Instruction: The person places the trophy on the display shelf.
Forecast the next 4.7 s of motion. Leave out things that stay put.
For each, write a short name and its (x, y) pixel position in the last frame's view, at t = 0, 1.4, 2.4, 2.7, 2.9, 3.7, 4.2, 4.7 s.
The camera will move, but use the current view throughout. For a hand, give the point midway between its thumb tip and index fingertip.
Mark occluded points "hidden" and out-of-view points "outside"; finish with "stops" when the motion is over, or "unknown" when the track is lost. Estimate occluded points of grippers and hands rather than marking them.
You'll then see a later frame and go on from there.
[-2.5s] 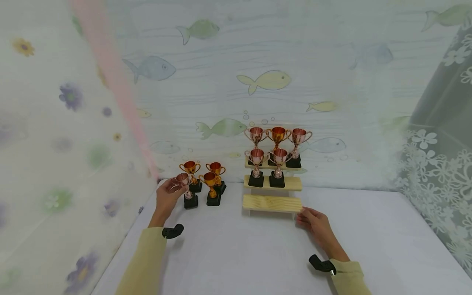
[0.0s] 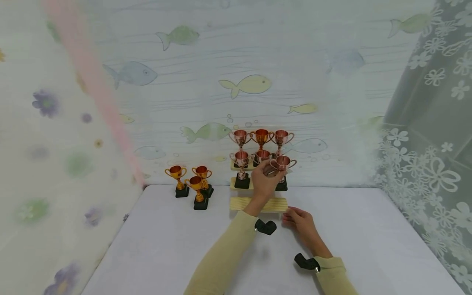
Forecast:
left hand: (280, 166) (278, 164) (277, 167) (277, 167) (277, 167) (235, 180) (183, 182) (193, 184)

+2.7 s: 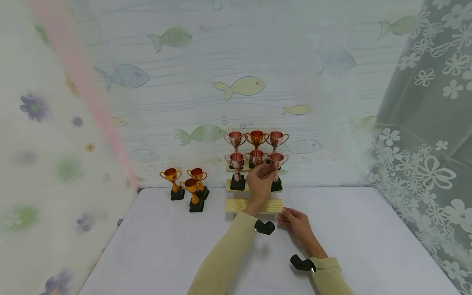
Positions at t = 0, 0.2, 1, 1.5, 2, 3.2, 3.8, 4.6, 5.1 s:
gold trophy with black base: (194, 195) (194, 195) (194, 195) (194, 195) (194, 196) (197, 191) (225, 193) (235, 193) (258, 195)
left hand: (272, 168) (272, 167) (230, 182) (178, 185) (189, 186) (193, 182) (221, 185) (232, 184) (255, 186)

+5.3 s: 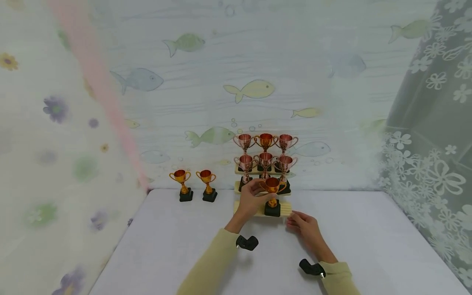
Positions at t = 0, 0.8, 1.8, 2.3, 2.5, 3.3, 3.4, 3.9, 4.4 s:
gold trophy with black base: (208, 186) (208, 186) (208, 186) (208, 186) (208, 186) (210, 183) (215, 184) (248, 194) (261, 194)
left hand: (269, 187) (276, 187) (199, 179) (201, 176) (202, 176) (206, 174) (212, 174) (244, 183) (260, 183)

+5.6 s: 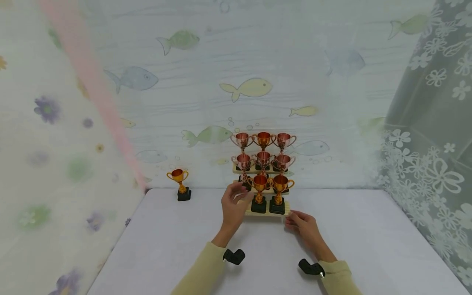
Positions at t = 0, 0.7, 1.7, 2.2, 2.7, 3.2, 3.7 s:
gold trophy with black base: (181, 184) (181, 184) (181, 184) (187, 183) (211, 181) (231, 191) (240, 193)
left hand: (245, 187) (164, 194) (171, 176) (183, 174) (208, 171) (231, 181) (240, 182)

